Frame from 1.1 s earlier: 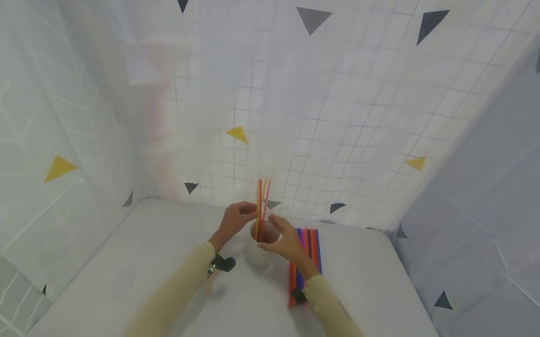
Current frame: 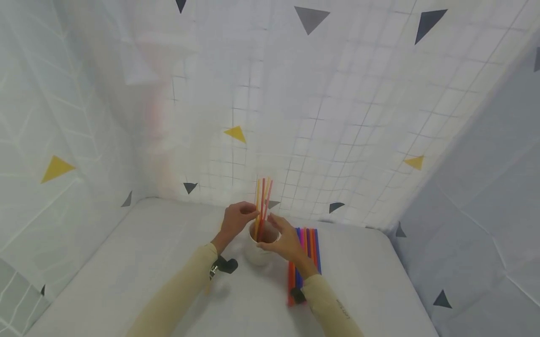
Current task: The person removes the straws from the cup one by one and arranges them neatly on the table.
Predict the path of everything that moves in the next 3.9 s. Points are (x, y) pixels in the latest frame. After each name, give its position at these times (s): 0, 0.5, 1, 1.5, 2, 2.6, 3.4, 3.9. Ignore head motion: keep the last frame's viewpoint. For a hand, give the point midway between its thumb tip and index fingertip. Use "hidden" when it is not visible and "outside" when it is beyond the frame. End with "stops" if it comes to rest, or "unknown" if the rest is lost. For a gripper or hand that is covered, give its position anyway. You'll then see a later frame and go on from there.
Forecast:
yellow straw: (257, 208) (253, 202) (249, 189) (237, 186) (224, 197) (213, 223) (207, 247) (208, 251)
left hand: (264, 210) (260, 200) (256, 184) (246, 172) (232, 186) (221, 211) (217, 233) (217, 237)

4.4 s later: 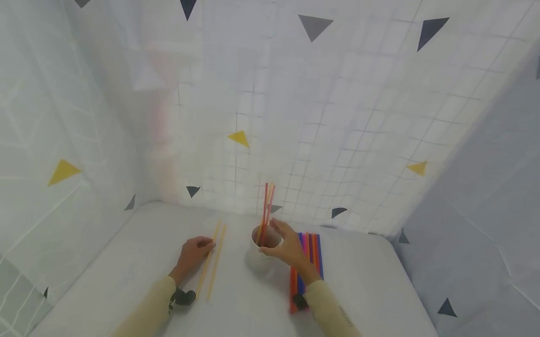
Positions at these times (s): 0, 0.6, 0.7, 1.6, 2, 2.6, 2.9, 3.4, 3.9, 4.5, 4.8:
yellow straw: (208, 257) (210, 260) (208, 269) stops
left hand: (219, 243) (217, 244) (217, 244) (225, 230) (240, 219) (260, 211) (266, 211) (271, 211) (272, 210) (272, 207) (273, 202)

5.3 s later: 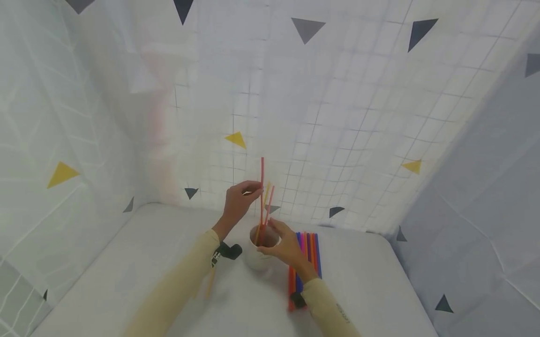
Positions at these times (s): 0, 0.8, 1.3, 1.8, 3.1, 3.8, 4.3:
red straw: (262, 195) (243, 176) (231, 189) (220, 206) (199, 244) (198, 250) (198, 254)
left hand: (268, 188) (249, 168) (236, 180) (227, 195) (209, 232) (210, 239) (210, 241)

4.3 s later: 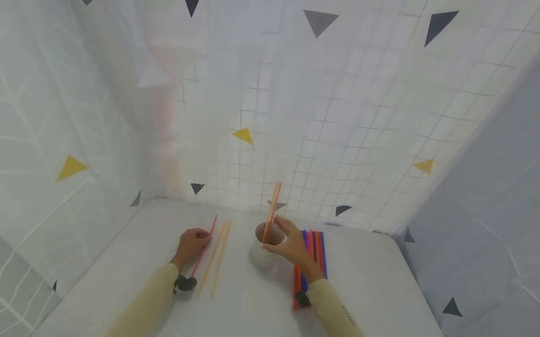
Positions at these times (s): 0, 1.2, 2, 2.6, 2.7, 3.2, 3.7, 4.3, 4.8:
left hand: (215, 237) (217, 231) (246, 211) (267, 210) (269, 210) (274, 210) stops

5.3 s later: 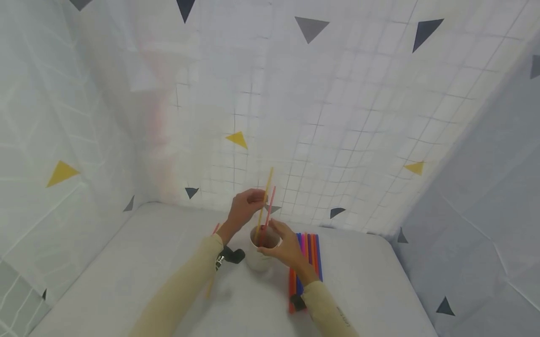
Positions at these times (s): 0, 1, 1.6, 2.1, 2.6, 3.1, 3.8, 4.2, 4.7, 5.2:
yellow straw: (265, 201) (236, 196) (211, 212) (200, 228) (198, 245) (198, 250) (198, 251) (197, 252) (198, 251) (210, 237)
left hand: (271, 198) (243, 183) (221, 202) (211, 216) (211, 230) (209, 236) (209, 240) (209, 240) (208, 240) (210, 232)

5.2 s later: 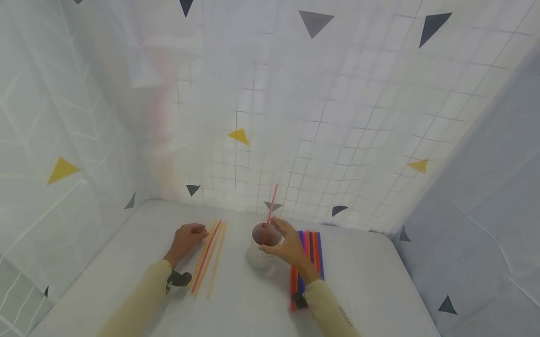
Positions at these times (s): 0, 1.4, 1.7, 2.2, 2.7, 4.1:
pink straw: (271, 211) (271, 211) (271, 211) (271, 211) (273, 211) (267, 201)
left hand: (212, 230) (263, 209) (270, 210) (276, 210) (278, 211) (275, 200)

